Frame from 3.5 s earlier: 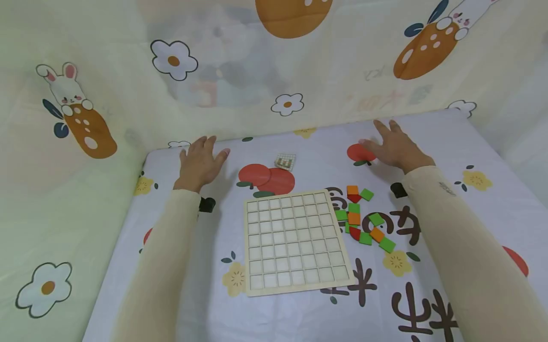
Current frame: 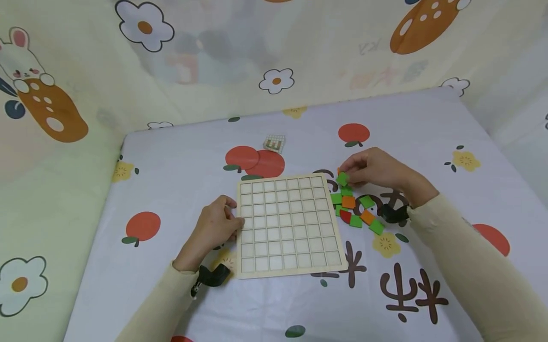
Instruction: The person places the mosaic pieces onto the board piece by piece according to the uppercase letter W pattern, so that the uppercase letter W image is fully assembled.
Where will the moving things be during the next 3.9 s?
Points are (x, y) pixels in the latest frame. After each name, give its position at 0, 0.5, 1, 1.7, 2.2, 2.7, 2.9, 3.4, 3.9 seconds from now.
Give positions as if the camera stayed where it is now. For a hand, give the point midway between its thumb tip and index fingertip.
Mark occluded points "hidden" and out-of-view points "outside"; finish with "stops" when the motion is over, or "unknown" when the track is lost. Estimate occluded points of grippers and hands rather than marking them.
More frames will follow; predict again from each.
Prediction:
green square tile: (342, 179) (323, 192) (313, 201) (311, 204) stops
right hand: (348, 176) (332, 188) (322, 196) (320, 198) (319, 199) (319, 199) (319, 199) (340, 187) (355, 202)

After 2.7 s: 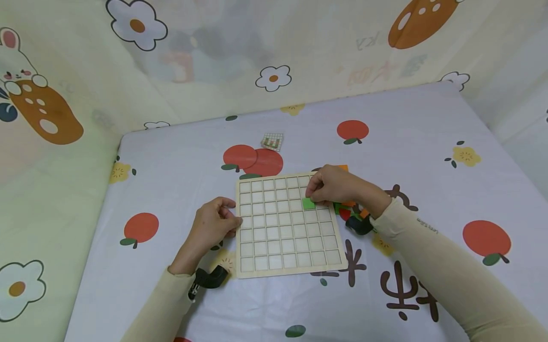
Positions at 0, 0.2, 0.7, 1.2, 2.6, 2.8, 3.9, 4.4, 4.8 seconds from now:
orange square tile: (348, 201) (348, 201) (348, 201) (348, 200) (339, 202) (339, 202) (315, 215) stops
right hand: (318, 198) (318, 198) (339, 185) (354, 200) (349, 202) (348, 201) (326, 210) stops

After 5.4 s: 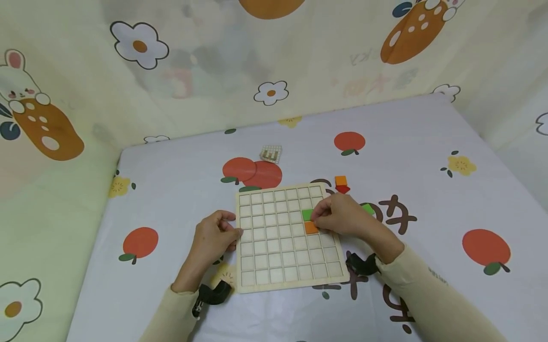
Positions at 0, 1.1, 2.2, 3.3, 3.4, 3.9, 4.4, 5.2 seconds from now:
green square tile: (343, 198) (343, 198) (340, 199) (332, 210) (329, 220) (320, 237) (317, 240) (314, 240)
right hand: (321, 220) (359, 200) (347, 200) (341, 207) (338, 214) (331, 231) (329, 235) (325, 235)

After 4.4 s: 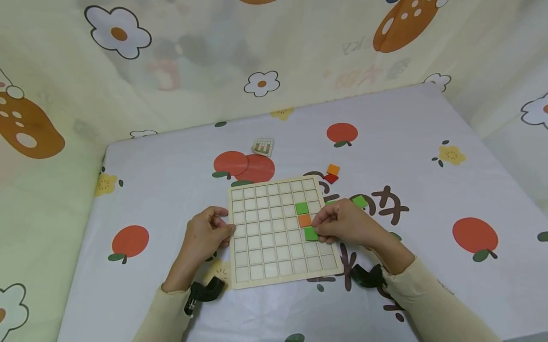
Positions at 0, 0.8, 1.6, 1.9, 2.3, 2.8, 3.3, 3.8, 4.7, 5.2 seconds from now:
red quarter-circle tile: (331, 178) (331, 178) (331, 178) (331, 178) (330, 178) (332, 179) (333, 189) (321, 215) (313, 248) (311, 249)
right hand: (322, 229) (319, 229) (320, 222) (335, 186) (337, 179) (340, 182) (339, 188) (332, 216) (324, 246) (324, 245)

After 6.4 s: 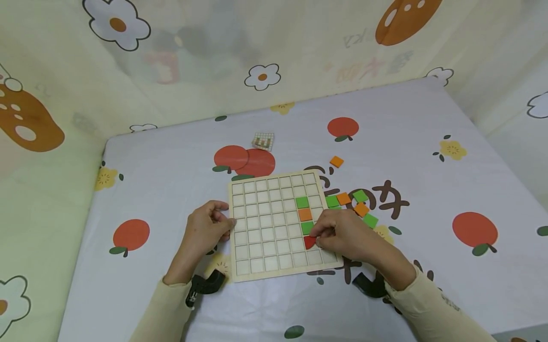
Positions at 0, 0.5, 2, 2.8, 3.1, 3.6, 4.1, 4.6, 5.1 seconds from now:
green square tile: hidden hidden (358, 194) (354, 194) (350, 193) (319, 217) (307, 234) (302, 239) (300, 242)
right hand: (321, 237) (321, 238) (365, 195) (362, 192) (358, 191) (328, 216) (317, 233) (312, 239) (309, 242)

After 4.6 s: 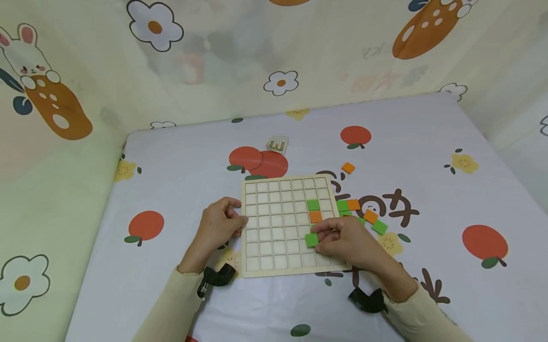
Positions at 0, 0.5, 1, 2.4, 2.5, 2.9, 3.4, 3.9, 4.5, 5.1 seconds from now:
orange square tile: (371, 217) (371, 217) (371, 217) (371, 217) (369, 216) (368, 216) (365, 211) (353, 207) (328, 224) (308, 235)
right hand: (322, 240) (318, 244) (318, 245) (368, 206) (371, 207) (372, 214) (371, 208) (360, 205) (338, 219) (317, 231)

